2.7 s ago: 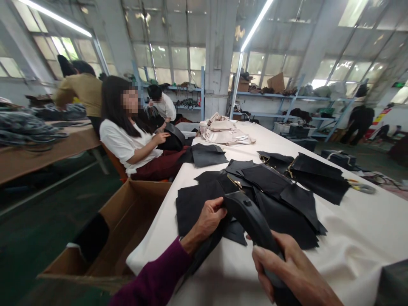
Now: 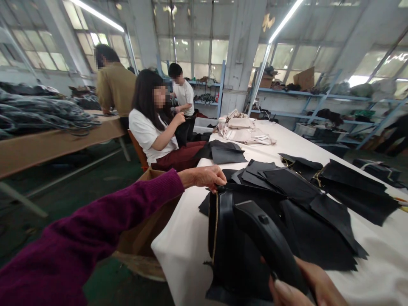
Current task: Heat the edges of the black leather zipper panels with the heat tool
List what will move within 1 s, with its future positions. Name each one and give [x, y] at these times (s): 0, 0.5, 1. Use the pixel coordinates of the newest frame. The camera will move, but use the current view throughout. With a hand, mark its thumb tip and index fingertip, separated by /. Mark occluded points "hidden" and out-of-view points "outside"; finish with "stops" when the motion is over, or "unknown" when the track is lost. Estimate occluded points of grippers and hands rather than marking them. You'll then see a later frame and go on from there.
left hand: [228, 188]/[219, 188] [223, 190]/[220, 193] [224, 195]/[222, 200]

